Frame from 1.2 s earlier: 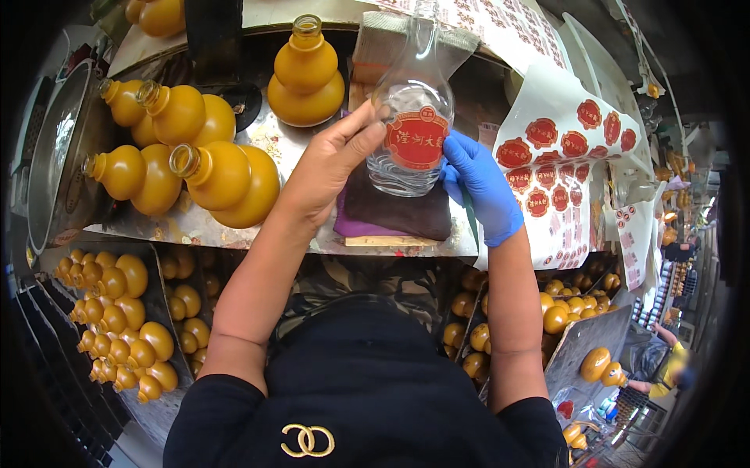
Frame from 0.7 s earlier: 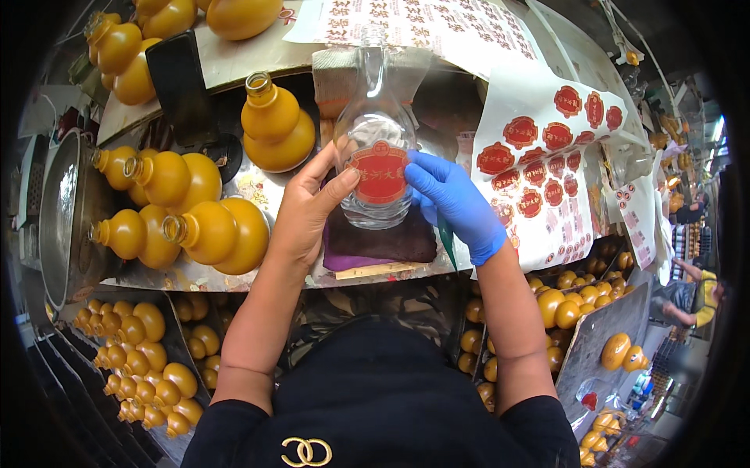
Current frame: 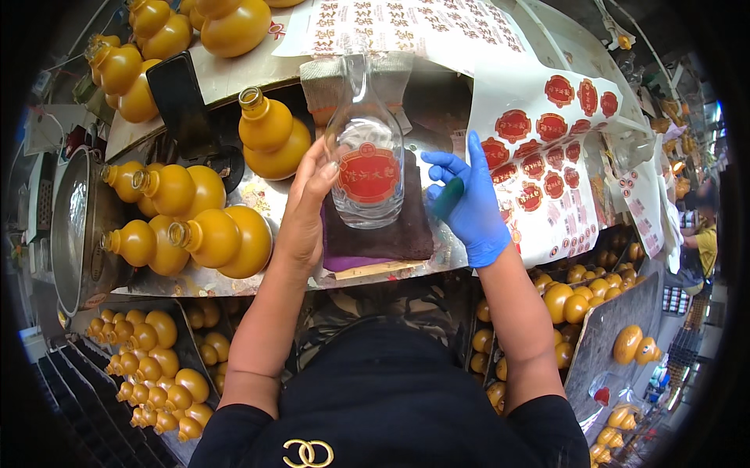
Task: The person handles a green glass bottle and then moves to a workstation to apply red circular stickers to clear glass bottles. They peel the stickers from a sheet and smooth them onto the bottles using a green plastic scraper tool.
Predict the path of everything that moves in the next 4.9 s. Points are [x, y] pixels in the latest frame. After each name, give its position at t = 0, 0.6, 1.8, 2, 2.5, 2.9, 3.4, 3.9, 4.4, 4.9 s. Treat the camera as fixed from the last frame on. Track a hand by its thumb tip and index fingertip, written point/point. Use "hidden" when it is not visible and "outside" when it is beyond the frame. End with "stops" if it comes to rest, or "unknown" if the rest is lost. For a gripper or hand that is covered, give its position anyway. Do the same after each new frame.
green plastic scraper: [448, 199] [421, 236] [404, 130] [378, 233] [407, 181] [425, 180] [367, 183] [355, 242] [412, 87] [427, 97]
left hand: [336, 162]/[334, 137] [351, 157]/[341, 133] [360, 179]/[341, 129] [319, 150]/[325, 128] [349, 148]/[320, 118] [325, 144]/[329, 121] [325, 139]/[338, 119] [337, 135]/[352, 125] [335, 138]/[351, 130] [327, 132]/[342, 124]
right hand: [456, 137]/[419, 156] [382, 172]/[384, 160] [399, 144]/[385, 127] [395, 225]/[391, 208] [404, 176]/[424, 156] [418, 177]/[437, 156] [403, 205]/[388, 190] [384, 237]/[352, 226] [400, 121]/[393, 105] [417, 98]/[427, 87]

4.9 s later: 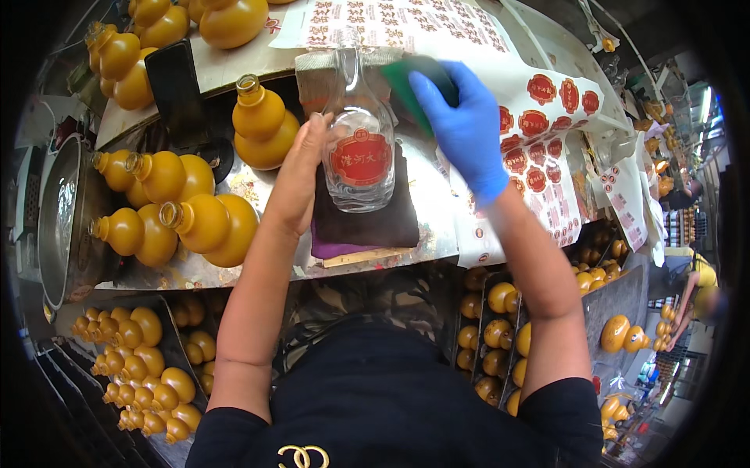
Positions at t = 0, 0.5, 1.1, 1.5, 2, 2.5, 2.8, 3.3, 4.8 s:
green plastic scraper: [416, 89] [410, 154] [404, 152] [409, 214] [411, 215] [398, 160] [395, 163] [401, 173] [361, 128]
left hand: [319, 120]/[332, 116] [349, 130]/[335, 109] [357, 125]/[332, 105] [344, 139]/[326, 115] [340, 142]/[327, 117] [327, 135]/[332, 117] [326, 143]/[324, 121] [309, 143]/[327, 135] [303, 126]/[327, 118]
right hand: [407, 89]/[417, 80] [416, 142]/[422, 127] [411, 143]/[422, 123] [372, 150]/[368, 149] [370, 153]/[366, 154] [404, 152]/[408, 137] [392, 157]/[410, 140] [402, 162]/[406, 157] [393, 144]/[375, 130]

